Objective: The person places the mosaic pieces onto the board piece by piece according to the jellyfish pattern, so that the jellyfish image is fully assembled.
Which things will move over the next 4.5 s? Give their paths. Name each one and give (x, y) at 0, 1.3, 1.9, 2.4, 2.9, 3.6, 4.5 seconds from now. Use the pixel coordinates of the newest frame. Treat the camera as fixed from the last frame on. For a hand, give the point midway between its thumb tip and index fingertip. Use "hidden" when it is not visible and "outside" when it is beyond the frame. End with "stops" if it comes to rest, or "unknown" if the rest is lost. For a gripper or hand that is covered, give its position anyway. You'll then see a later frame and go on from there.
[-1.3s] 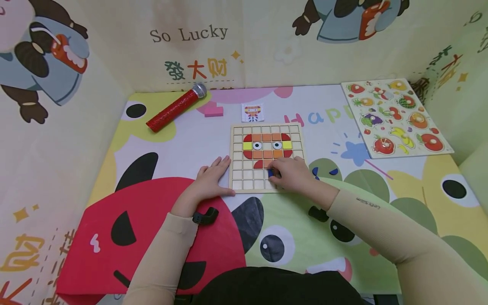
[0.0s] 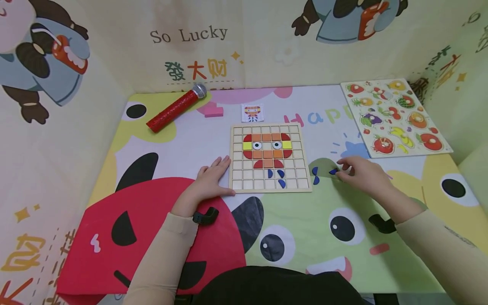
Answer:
blue semicircle mosaic piece: (334, 171) (330, 172) (320, 170) (280, 176) (273, 181) (273, 181) (270, 184)
right hand: (338, 170) (331, 175) (319, 173) (281, 178) (272, 183) (271, 185) (269, 187)

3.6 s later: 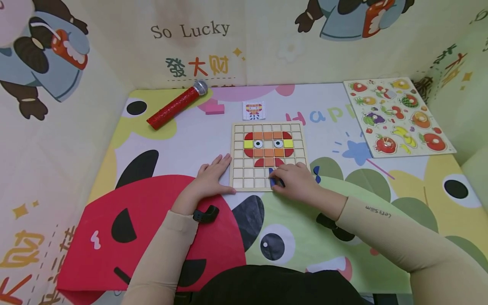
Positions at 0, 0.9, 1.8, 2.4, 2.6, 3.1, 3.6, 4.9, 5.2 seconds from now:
right hand: (272, 184) (270, 186) (316, 167) (319, 170) (319, 172) (320, 176) (320, 170) (316, 172) (315, 172)

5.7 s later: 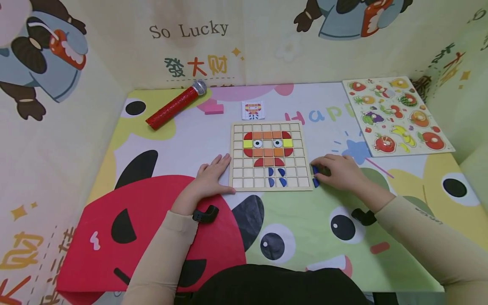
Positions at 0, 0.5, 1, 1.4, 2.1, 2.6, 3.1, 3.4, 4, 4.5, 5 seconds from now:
blue semicircle mosaic piece: (315, 169) (305, 166) (274, 166) (265, 170) (261, 171) stops
right hand: (315, 171) (304, 168) (272, 169) (263, 173) (259, 174) (259, 174) (259, 182) (261, 180) (315, 178) (318, 184) (317, 184)

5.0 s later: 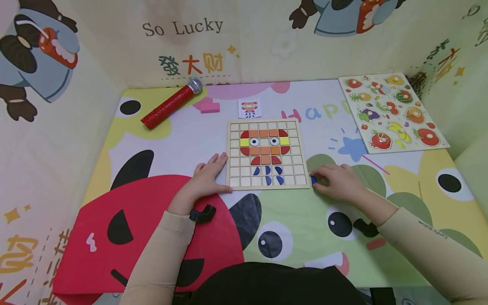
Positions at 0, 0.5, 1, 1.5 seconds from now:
blue semicircle mosaic piece: (313, 180) (301, 172) (273, 173) hidden
right hand: (314, 181) (299, 176) (271, 176) unknown

